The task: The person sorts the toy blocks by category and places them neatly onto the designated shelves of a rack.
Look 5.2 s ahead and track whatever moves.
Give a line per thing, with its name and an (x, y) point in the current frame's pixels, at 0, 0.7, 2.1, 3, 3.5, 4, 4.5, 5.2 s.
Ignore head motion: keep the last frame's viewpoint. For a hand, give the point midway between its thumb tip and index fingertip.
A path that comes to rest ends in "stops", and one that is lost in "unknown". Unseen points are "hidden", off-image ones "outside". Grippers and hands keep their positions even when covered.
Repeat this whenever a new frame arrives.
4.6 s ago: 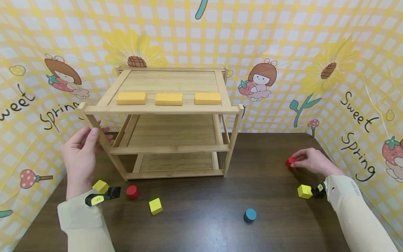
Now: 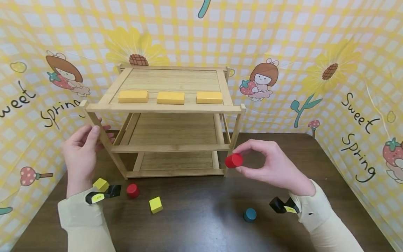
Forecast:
red cylinder block: (234, 161) (208, 167) (167, 152) (145, 142) (143, 136) stops
right hand: (229, 162) (202, 166) (161, 152) (139, 141) (137, 135) stops

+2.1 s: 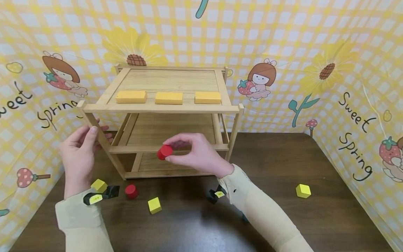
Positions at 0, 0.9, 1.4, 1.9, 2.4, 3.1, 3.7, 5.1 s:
red cylinder block: (165, 153) (143, 142) (141, 137) stops
right hand: (159, 152) (138, 141) (135, 136) (133, 136) (133, 136) (136, 136) (147, 140) (175, 155)

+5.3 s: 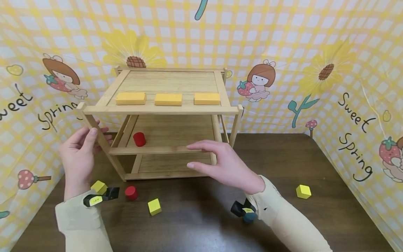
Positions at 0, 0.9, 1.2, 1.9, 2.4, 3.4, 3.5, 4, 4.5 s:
blue cylinder block: (249, 218) (249, 218) (249, 218) (249, 218) (249, 218) (249, 218) (249, 218) (250, 212) (245, 207)
right hand: (181, 156) (210, 160) (219, 161) (230, 174) (235, 193) (241, 212) (242, 214) (242, 214) (238, 208)

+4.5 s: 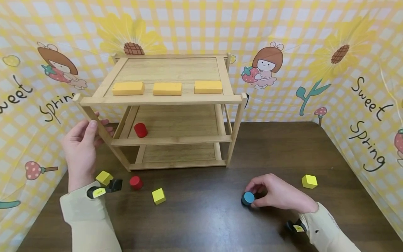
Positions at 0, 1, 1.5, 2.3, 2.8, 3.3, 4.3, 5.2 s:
blue cylinder block: (248, 199) (236, 185) (234, 186) (218, 173) (207, 167) (199, 156) (189, 145) (177, 139)
right hand: (241, 200) (229, 185) (227, 185) (210, 173) (200, 168) (193, 156) (183, 145) (171, 138)

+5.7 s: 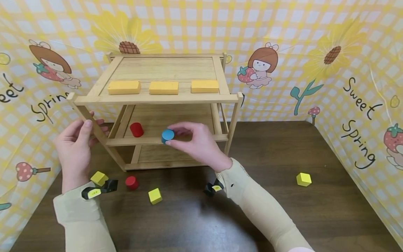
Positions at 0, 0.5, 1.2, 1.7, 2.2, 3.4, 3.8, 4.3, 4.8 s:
blue cylinder block: (167, 137) (162, 133) (161, 128) stops
right hand: (161, 136) (155, 133) (154, 128) (154, 127) (155, 127) (152, 139) (149, 147) (148, 161) (143, 167)

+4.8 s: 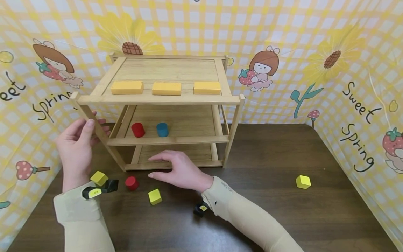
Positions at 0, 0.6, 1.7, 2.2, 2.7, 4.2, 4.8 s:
red cylinder block: (132, 183) (132, 183) (131, 182) (131, 183) (132, 184) (138, 175) (144, 172)
right hand: (144, 167) (131, 172) (126, 181) (125, 182) (126, 183) (132, 175) (138, 172)

